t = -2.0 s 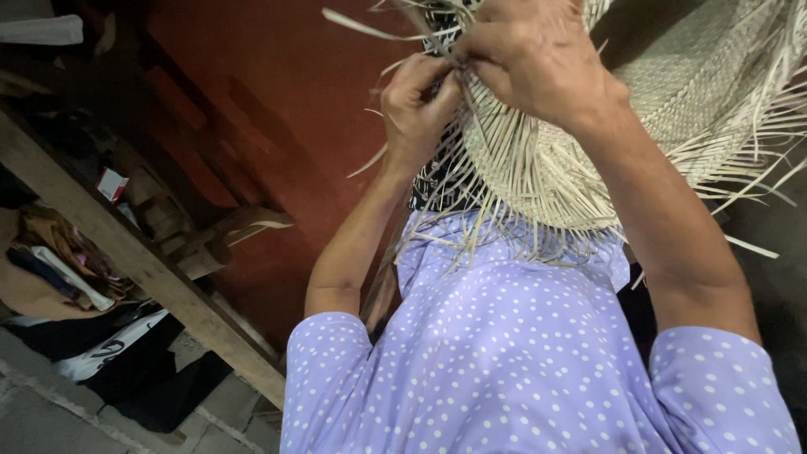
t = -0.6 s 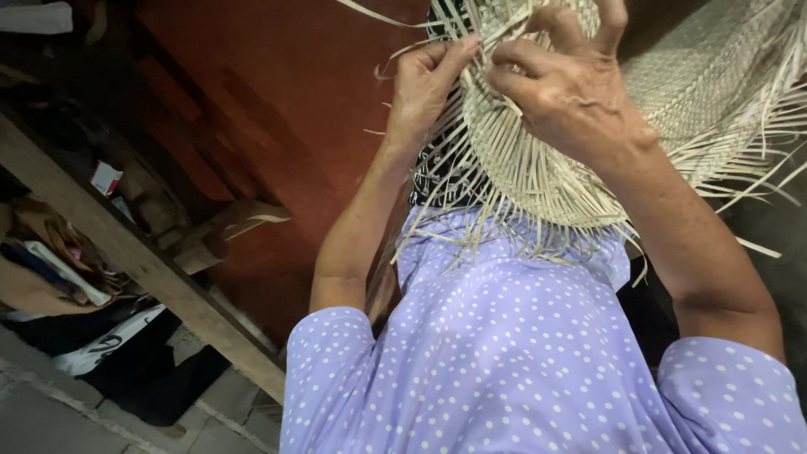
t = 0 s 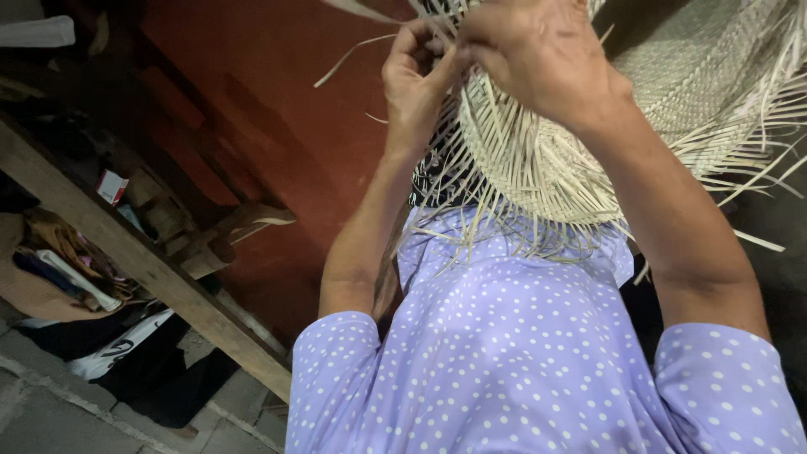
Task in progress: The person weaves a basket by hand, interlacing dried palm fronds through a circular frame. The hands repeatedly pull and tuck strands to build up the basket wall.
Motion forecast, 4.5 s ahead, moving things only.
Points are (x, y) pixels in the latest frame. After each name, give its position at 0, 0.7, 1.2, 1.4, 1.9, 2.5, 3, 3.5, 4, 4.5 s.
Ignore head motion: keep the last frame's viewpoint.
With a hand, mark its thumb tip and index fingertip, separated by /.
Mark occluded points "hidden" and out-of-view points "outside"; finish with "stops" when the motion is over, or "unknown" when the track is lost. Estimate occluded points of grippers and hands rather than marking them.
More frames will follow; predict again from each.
woven palm frond basket: (641, 88) (630, 88) (581, 107) (592, 100) (586, 106) (590, 111) (595, 110) (601, 110) (606, 108) (609, 108)
left hand: (464, 47)/(444, 26) (445, 49)/(438, 66) (418, 141)/(422, 139) (431, 140)/(435, 142) (437, 136)/(434, 150) (439, 134)/(439, 146) (438, 119)/(446, 115) (447, 111)/(446, 111) (447, 96)/(455, 106) (456, 88)/(448, 75)
right hand: (466, 50)/(461, 44) (426, 67)/(450, 62) (448, 134)/(469, 135) (455, 108)/(464, 91) (465, 123)/(458, 116) (454, 117)/(451, 106) (471, 123)/(449, 117) (437, 87)/(442, 77) (472, 114)/(464, 111) (465, 81)/(457, 67)

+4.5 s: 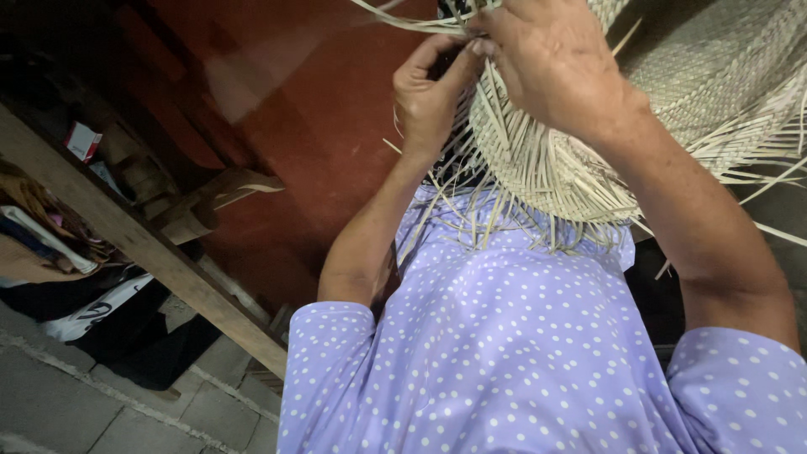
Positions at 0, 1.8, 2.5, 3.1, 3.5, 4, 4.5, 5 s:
woven palm frond basket: (649, 88) (652, 83) (607, 100) (612, 102) (610, 102) (614, 100) (611, 100) (617, 104)
left hand: (478, 53)/(470, 37) (463, 38)/(468, 48) (430, 108)/(434, 114) (437, 110)/(441, 112) (437, 105)/(440, 108) (440, 110)/(444, 106) (445, 102)/(446, 96) (444, 96)/(447, 88)
right hand: (489, 46)/(482, 28) (499, 33)/(503, 0) (436, 91)/(448, 95) (440, 90)/(447, 90) (453, 96)/(461, 105) (458, 87)/(459, 83) (448, 79)/(453, 71) (458, 96)/(445, 83)

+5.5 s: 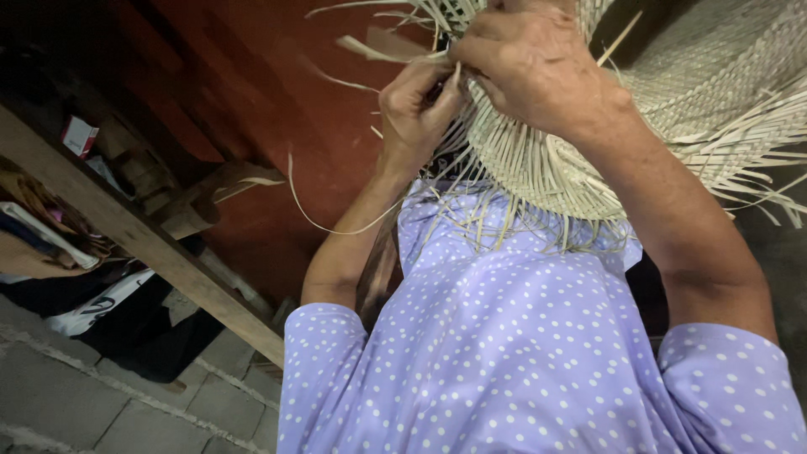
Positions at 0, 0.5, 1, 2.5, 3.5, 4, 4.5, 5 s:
woven palm frond basket: (637, 88) (635, 90) (644, 87) (648, 85) (652, 81) (628, 87) (618, 97) (612, 92)
left hand: (459, 78)/(463, 67) (462, 73)/(453, 94) (462, 60)/(465, 54) (468, 53)/(442, 35) (451, 48)/(438, 68) (452, 46)/(454, 56) (262, 43)/(253, 13) (348, 64)/(359, 48)
right hand: (470, 70)/(464, 60) (450, 67)/(449, 45) (480, 83)/(481, 79) (470, 63)/(464, 60) outside/(523, 21) (475, 26)/(482, 41) (446, 88)/(477, 73) (469, 73)/(478, 70)

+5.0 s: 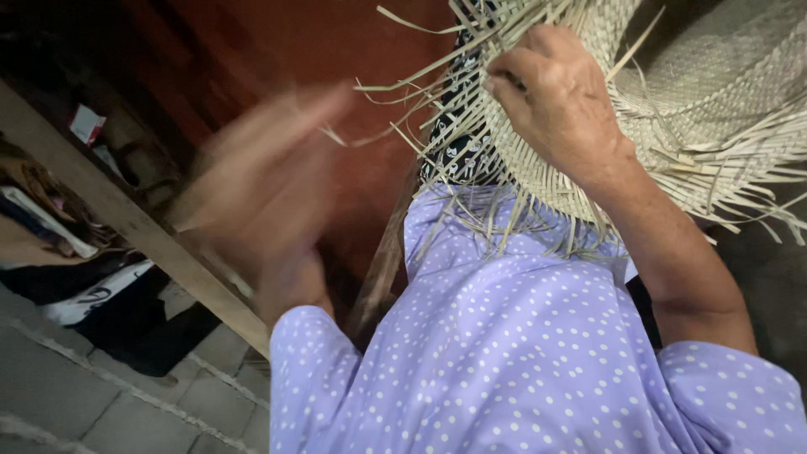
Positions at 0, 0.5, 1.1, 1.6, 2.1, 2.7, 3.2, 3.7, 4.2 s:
woven palm frond basket: (630, 101) (624, 103) (638, 102) (658, 99) (668, 95) (660, 91) (666, 92) (671, 96) (678, 99)
left hand: (374, 60)/(385, 46) (448, 79)/(452, 69) (470, 105)/(472, 103) (475, 88)/(476, 93) (476, 85)/(482, 70) (475, 70)/(484, 68) (485, 70)/(477, 81) (491, 66)/(489, 51) (494, 64)/(491, 64)
right hand: (489, 77)/(498, 74) (467, 117)/(478, 108) (498, 97)/(503, 95) (515, 104)/(483, 78) (502, 88)/(486, 87) (489, 90)/(487, 73) (468, 29)/(466, 25) (495, 63)/(495, 35) (490, 41)/(501, 52)

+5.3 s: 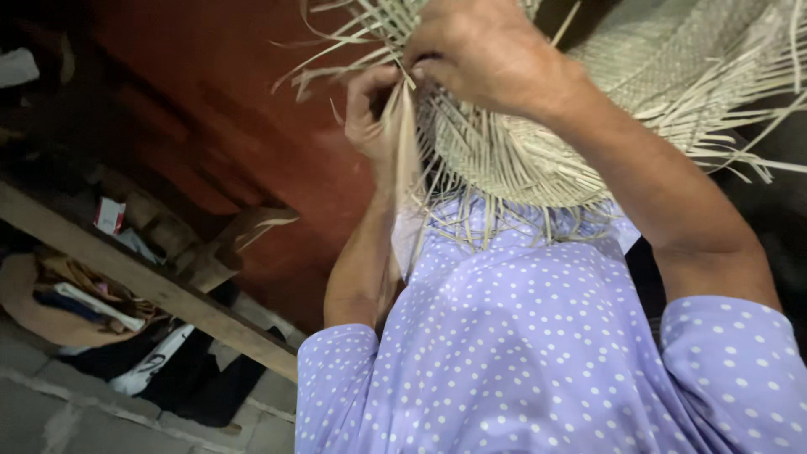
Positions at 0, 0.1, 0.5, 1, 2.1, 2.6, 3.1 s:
woven palm frond basket: (612, 82) (605, 77) (584, 95) (584, 83) (589, 71) (574, 74) (591, 71)
left hand: (411, 83)/(389, 74) (411, 77)/(390, 69) (406, 64)/(402, 74) (387, 84)/(394, 91) (399, 81)/(401, 100) (396, 82)/(408, 71) (401, 77)/(406, 82)
right hand: (422, 69)/(413, 62) (424, 93)/(419, 90) (383, 215)/(353, 222) (411, 15)/(401, 28) (440, 52)/(432, 50) (438, 84)/(399, 80) (425, 63)/(427, 48)

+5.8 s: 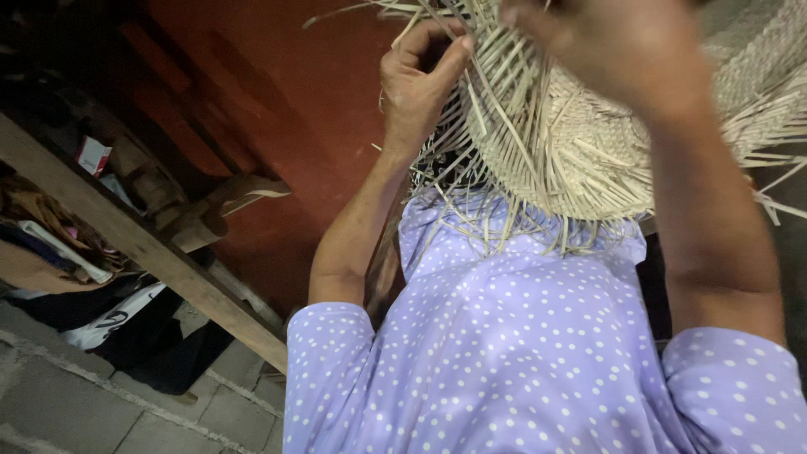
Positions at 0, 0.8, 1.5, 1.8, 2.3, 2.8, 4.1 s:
woven palm frond basket: (624, 107) (658, 87) (681, 111) (630, 110) (645, 93) (620, 99) (603, 108)
left hand: (468, 41)/(467, 33) (478, 31)/(474, 32) (504, 26)/(482, 26) (465, 37)/(461, 38) (443, 41)/(454, 46) (432, 82)/(433, 93) (444, 107)/(439, 115)
right hand: (503, 28)/(500, 25) (488, 32)/(477, 14) (383, 167)/(405, 162) unknown

